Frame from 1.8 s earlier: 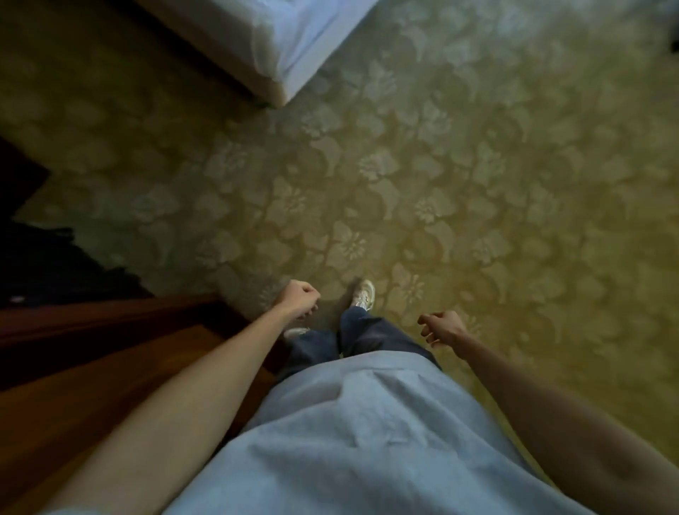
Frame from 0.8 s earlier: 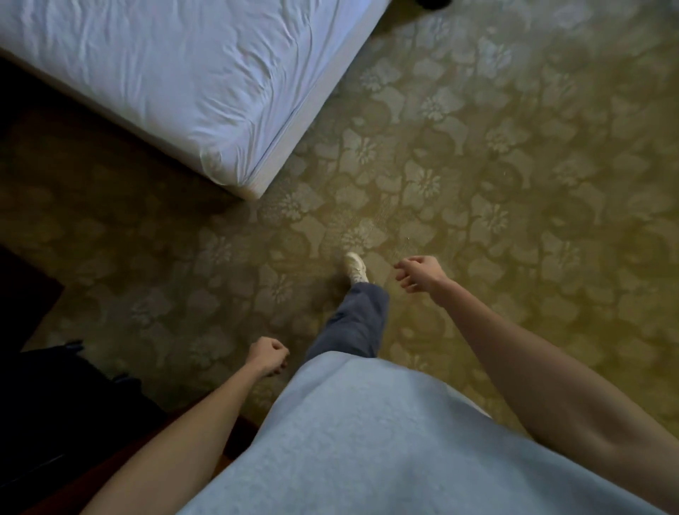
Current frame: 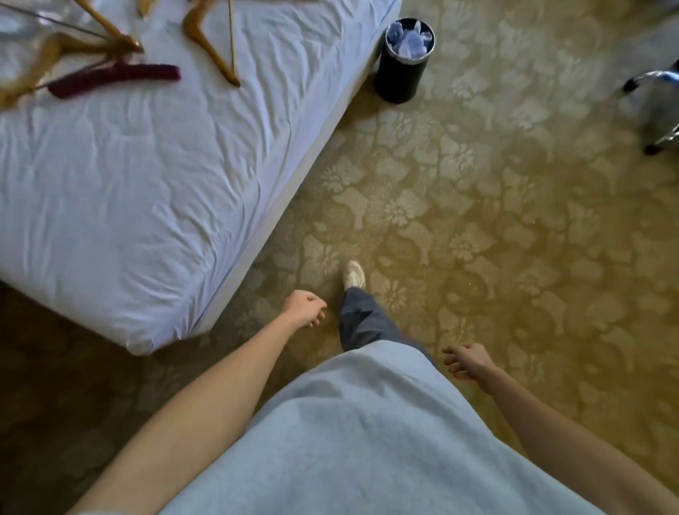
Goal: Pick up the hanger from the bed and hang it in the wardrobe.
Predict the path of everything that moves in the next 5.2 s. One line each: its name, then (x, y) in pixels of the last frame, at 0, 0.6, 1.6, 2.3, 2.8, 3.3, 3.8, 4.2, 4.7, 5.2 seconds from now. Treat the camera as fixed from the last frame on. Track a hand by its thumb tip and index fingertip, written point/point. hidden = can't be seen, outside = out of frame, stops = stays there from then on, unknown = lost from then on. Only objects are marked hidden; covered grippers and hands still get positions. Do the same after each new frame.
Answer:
wooden hanger: (207, 37) (207, 37) (207, 37) (207, 36) (209, 38) outside outside (187, 70) (226, 257) (189, 513)
wooden hanger: hidden outside outside outside outside outside outside outside (177, 190) outside
left hand: (323, 304)/(325, 312) (255, 182)/(257, 184) outside outside/(216, 3) outside outside outside (168, 4)/(188, 7) (207, 220)/(221, 208) outside/(155, 510)
right hand: (451, 354)/(446, 357) (317, 82)/(318, 93) outside outside outside outside outside outside (191, 191)/(200, 196) outside

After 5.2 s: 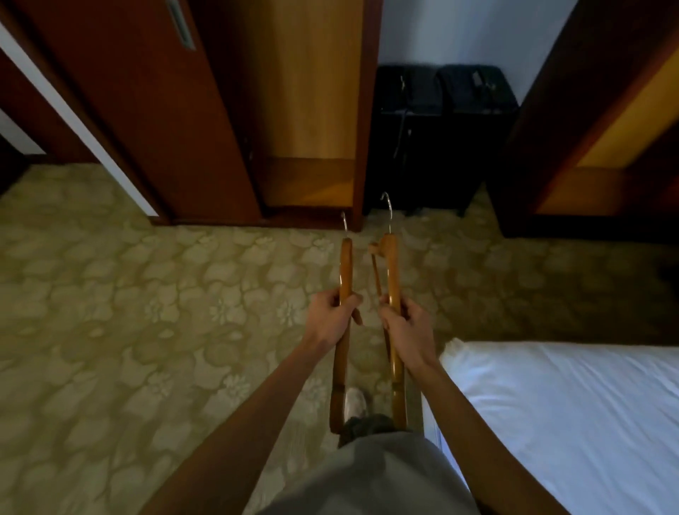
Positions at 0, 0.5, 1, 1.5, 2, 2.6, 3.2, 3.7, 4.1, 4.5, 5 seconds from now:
wooden hanger: (345, 303) (276, 188) (233, 81) (230, 0) outside outside outside outside outside outside hidden
wooden hanger: (394, 297) (308, 175) (262, 75) outside outside outside outside outside outside outside hidden
left hand: (358, 299)/(360, 314) (284, 178)/(288, 185) (239, 66)/(242, 76) outside outside outside outside outside outside outside (307, 97)/(309, 102)
right hand: (381, 306)/(376, 307) (297, 170)/(296, 178) (251, 73)/(249, 75) outside outside outside outside outside outside outside (311, 99)/(311, 104)

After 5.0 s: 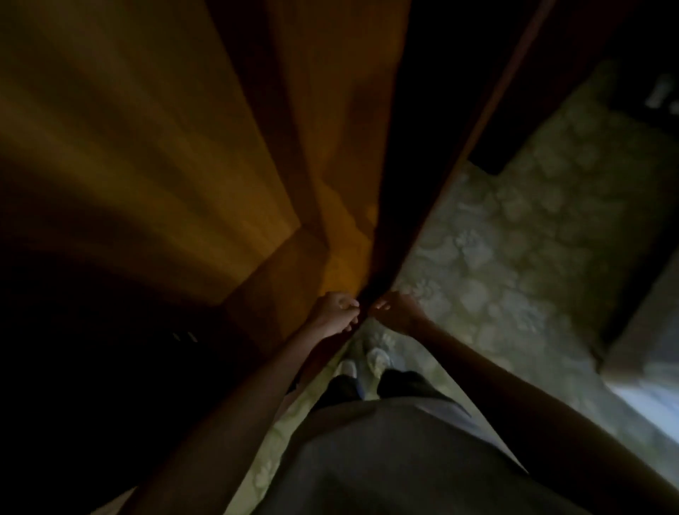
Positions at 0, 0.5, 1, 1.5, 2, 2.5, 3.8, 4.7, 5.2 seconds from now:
left hand: (354, 311)/(354, 309) (403, 392)/(402, 398) outside outside outside outside outside outside outside
right hand: (372, 314)/(371, 315) (445, 475)/(438, 481) outside outside outside outside outside outside outside

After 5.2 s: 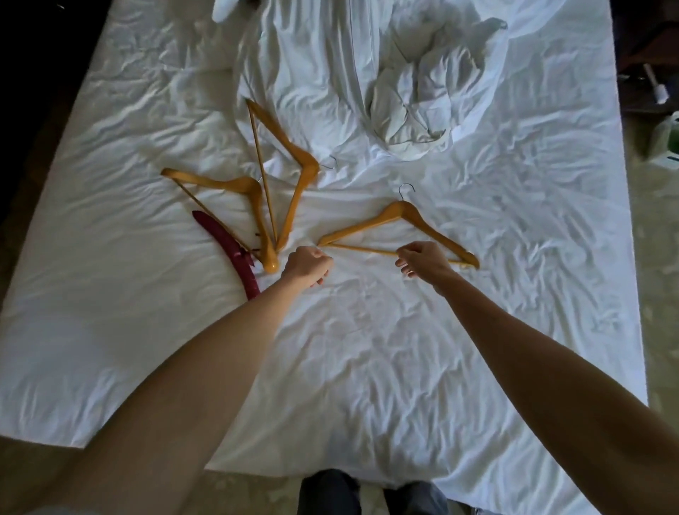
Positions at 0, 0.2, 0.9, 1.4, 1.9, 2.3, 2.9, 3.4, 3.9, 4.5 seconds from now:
wooden hanger: (289, 170) (289, 170) (293, 170) (305, 194) (321, 240) (322, 328) outside outside outside outside
wooden hanger: (400, 225) (400, 225) (401, 231) (402, 229) (409, 269) (411, 337) outside outside outside outside
left hand: (329, 263)/(330, 267) (324, 227)/(322, 236) (304, 211)/(296, 207) (317, 217)/(310, 227) (332, 250)/(329, 257) (341, 336)/(338, 356) outside outside outside outside
right hand: (403, 255)/(398, 259) (412, 235)/(408, 237) (370, 218)/(370, 229) (366, 224)/(369, 232) (391, 261)/(389, 276) (380, 361)/(388, 383) outside outside outside outside

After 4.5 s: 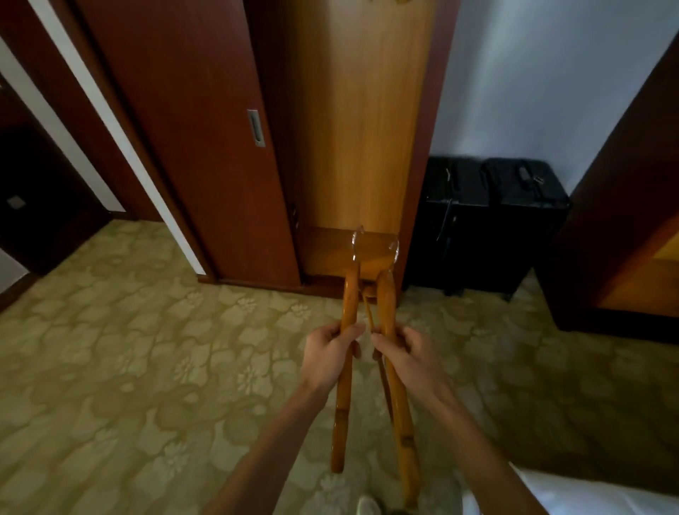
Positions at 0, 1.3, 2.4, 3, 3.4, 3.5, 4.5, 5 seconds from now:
wooden hanger: (349, 329) (306, 114) outside outside outside outside hidden hidden
wooden hanger: (389, 340) (327, 111) outside outside outside outside hidden hidden
left hand: (362, 322)/(365, 343) (312, 109)/(314, 114) outside outside outside outside (354, 151)/(352, 157) (342, 200)/(340, 202)
right hand: (371, 334)/(370, 334) (320, 106)/(319, 111) outside outside outside outside (358, 157)/(358, 158) (352, 220)/(349, 222)

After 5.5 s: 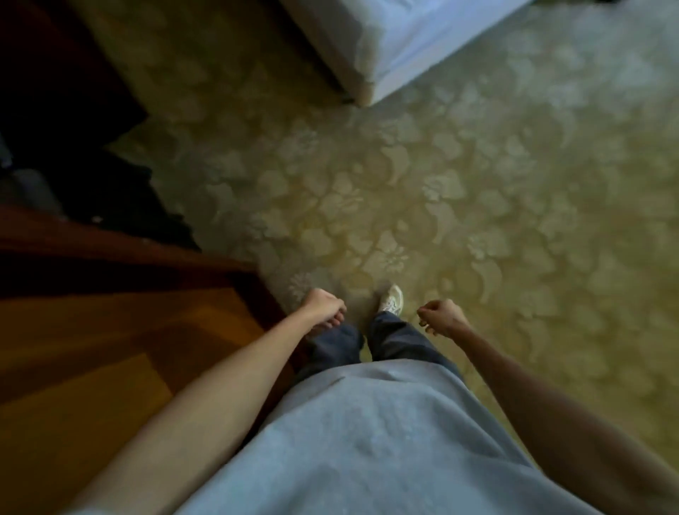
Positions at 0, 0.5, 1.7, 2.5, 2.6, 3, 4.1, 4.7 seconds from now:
left hand: (339, 306)/(343, 314) (441, 272)/(441, 280) (606, 46)/(607, 53) outside outside outside outside outside
right hand: (424, 316)/(420, 326) (493, 358)/(488, 364) (664, 122)/(658, 131) outside outside outside outside outside

